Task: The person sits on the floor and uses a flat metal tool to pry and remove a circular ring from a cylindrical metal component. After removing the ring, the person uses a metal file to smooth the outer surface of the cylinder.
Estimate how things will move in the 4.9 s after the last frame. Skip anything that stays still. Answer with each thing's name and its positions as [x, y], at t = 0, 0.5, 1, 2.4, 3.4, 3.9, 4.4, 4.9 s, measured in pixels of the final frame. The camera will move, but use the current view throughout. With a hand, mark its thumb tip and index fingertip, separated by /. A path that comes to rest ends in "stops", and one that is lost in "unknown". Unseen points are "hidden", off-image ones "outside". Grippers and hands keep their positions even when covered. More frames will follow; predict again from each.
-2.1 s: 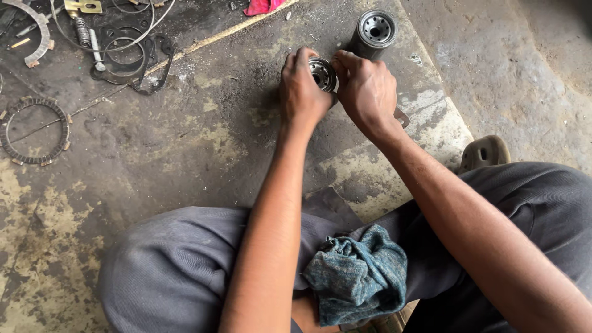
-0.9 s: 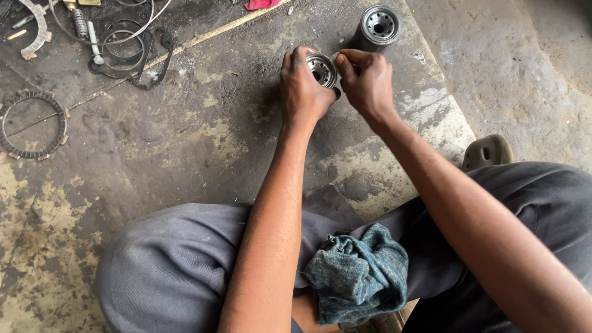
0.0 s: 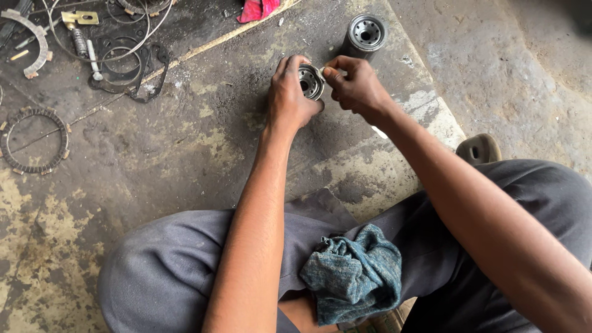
small dark oil filter with silver top: [308, 84] [308, 87] [302, 85] [305, 82] [315, 79] [321, 78] [317, 78] [317, 81]
black rubber sealing ring: [310, 82] [309, 85] [303, 82] [306, 75] [316, 78] [322, 76] [318, 76] [317, 79]
flat metal blade tool: [352, 104] [350, 106] hidden [324, 83] [371, 91] [342, 50] [335, 58] [334, 68]
left hand: [316, 100]/[305, 62] [316, 102]/[304, 63] [323, 76]/[304, 70] [310, 67]/[306, 58] [322, 106]/[311, 56] [329, 98]/[317, 59] [331, 103]/[316, 54] [330, 100]/[314, 60]
right hand: [322, 70]/[324, 80] [322, 73]/[329, 79] [321, 73]/[331, 79] [323, 78]/[330, 75] [337, 67]/[343, 67] [351, 56]/[342, 50] [332, 68]/[343, 67] [325, 79]/[325, 69]

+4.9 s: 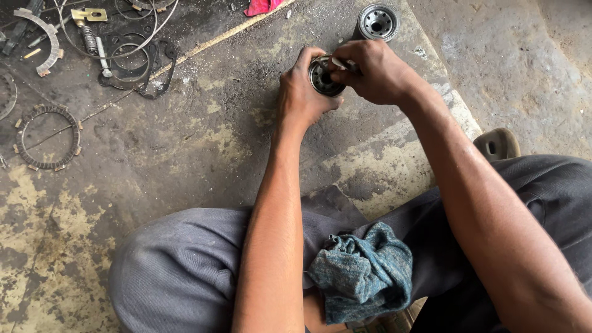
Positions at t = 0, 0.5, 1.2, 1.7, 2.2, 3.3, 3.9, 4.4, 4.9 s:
small dark oil filter with silver top: [326, 78] [338, 81] [337, 80] [329, 84] [327, 81] [329, 79] [334, 88] [332, 75] [329, 83]
black rubber sealing ring: [327, 76] [337, 79] [337, 78] [330, 81] [329, 80] [332, 82] [337, 88] [337, 79] [438, 42]
flat metal blade tool: [344, 64] [349, 52] [351, 55] [351, 65] [351, 66] [361, 64] [393, 53] [406, 36] hidden
left hand: [340, 97]/[323, 55] [353, 94]/[326, 53] [348, 100]/[324, 53] [340, 111]/[326, 57] [340, 102]/[321, 62] [344, 100]/[327, 57] [343, 99]/[332, 51] [342, 96]/[327, 46] [338, 104]/[328, 60]
right hand: [334, 75]/[334, 65] [340, 59]/[343, 57] [338, 59]/[340, 55] [332, 71]/[334, 70] [332, 80]/[323, 74] [336, 81]/[337, 79] [329, 84]/[334, 78] [328, 69]/[337, 71] [432, 15]/[434, 10]

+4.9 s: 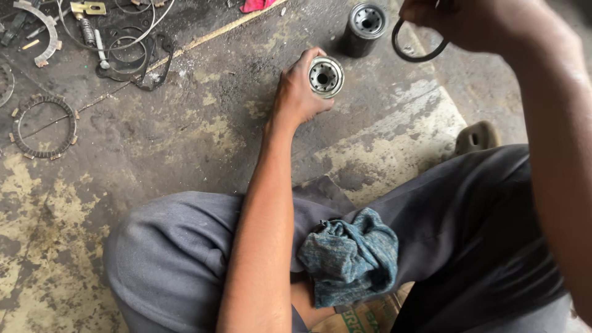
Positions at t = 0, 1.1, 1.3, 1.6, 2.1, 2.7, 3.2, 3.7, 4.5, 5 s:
small dark oil filter with silver top: [324, 78] [320, 88] [320, 88] [320, 88] [320, 88] [325, 88] [316, 85] [316, 88] [323, 87] [322, 85]
black rubber sealing ring: [420, 37] [393, 101] [393, 87] [394, 84] stops
flat metal blade tool: hidden hidden hidden hidden hidden [399, 87] [385, 84] [376, 31] [343, 68] [340, 68]
left hand: [332, 98]/[324, 56] [278, 103]/[251, 43] [285, 106]/[266, 54] [287, 104]/[269, 61] [330, 121]/[301, 47] [326, 111]/[316, 56] [311, 110]/[307, 62] [314, 112]/[308, 65] [325, 109]/[313, 63] [325, 106]/[315, 63]
right hand: [415, 13]/[418, 10] [395, 80]/[391, 80] [398, 70]/[394, 70] [404, 63]/[415, 73] [397, 48]/[396, 54] [395, 38]/[390, 39] [395, 74]/[387, 66] [374, 9]/[367, 6] [352, 68]/[338, 62] [347, 68]/[336, 62]

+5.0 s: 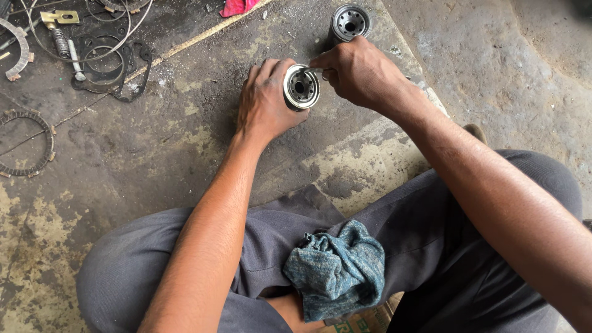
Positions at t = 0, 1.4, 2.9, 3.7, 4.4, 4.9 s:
small dark oil filter with silver top: [301, 88] [301, 82] [322, 100] [307, 80] [310, 91] [311, 81]
flat metal blade tool: [318, 70] [386, 104] [397, 119] [390, 92] [392, 122] [391, 110]
left hand: [306, 108]/[293, 65] [310, 99]/[290, 60] [314, 106]/[314, 76] [315, 101]/[291, 61] [320, 103]/[306, 71] [319, 95]/[301, 53]
right hand: [324, 69]/[314, 64] [326, 75]/[321, 58] [342, 92]/[345, 96] [329, 66]/[308, 57] [333, 85]/[328, 82] [328, 76]/[325, 66]

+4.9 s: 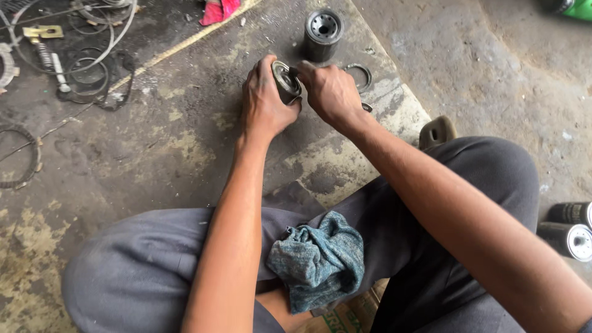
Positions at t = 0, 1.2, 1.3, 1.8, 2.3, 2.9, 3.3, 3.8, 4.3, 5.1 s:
small dark oil filter with silver top: [285, 81] [285, 65] [282, 66] [288, 76] [290, 79] [286, 75] [281, 72] [267, 71] [274, 64] [273, 85]
flat metal blade tool: [364, 106] [302, 39] [304, 43] [307, 40] [307, 45] [331, 76] [332, 63] [315, 45] [312, 34] [305, 18]
left hand: [296, 95]/[274, 55] [296, 86]/[266, 34] [295, 87]/[265, 40] [297, 92]/[274, 52] [299, 92]/[276, 50] [298, 90]/[272, 50] [295, 87]/[264, 50] [284, 66]/[253, 56] [287, 88]/[259, 39] [272, 106]/[263, 53]
right hand: [302, 76]/[299, 67] [305, 48]/[305, 52] [302, 48]/[304, 55] [307, 42]/[306, 50] [285, 61]/[305, 47] [302, 90]/[325, 55] [313, 32]/[316, 40] [307, 39]/[301, 6] [310, 23]/outside [298, 37]/[299, 30]

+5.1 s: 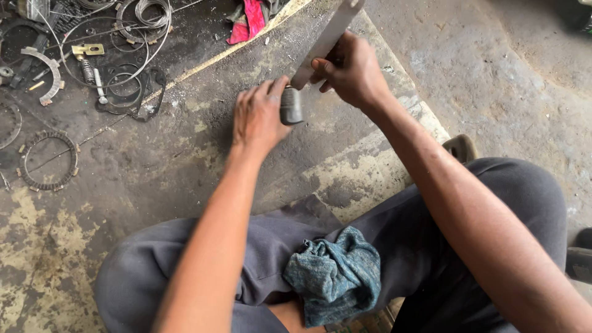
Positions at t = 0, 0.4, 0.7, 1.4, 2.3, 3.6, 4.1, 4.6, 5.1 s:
small dark oil filter with silver top: [291, 105] [285, 97] [286, 99] [293, 96] [296, 95] stops
flat metal blade tool: [326, 43] [312, 39] [312, 42] [322, 40] [319, 41] [320, 44] [320, 44] [321, 42] [325, 42]
left hand: [289, 124]/[283, 74] [286, 113]/[278, 72] [287, 112]/[282, 74] [295, 115]/[287, 67] [296, 114]/[293, 68] [295, 112]/[291, 63] stops
right hand: [318, 61]/[320, 55] [304, 65]/[308, 56] [302, 75]/[303, 64] [311, 65]/[309, 62] [315, 63]/[322, 63] [314, 67]/[323, 63] [315, 66]/[317, 67] [317, 62]/[314, 62] [312, 66]/[314, 66]

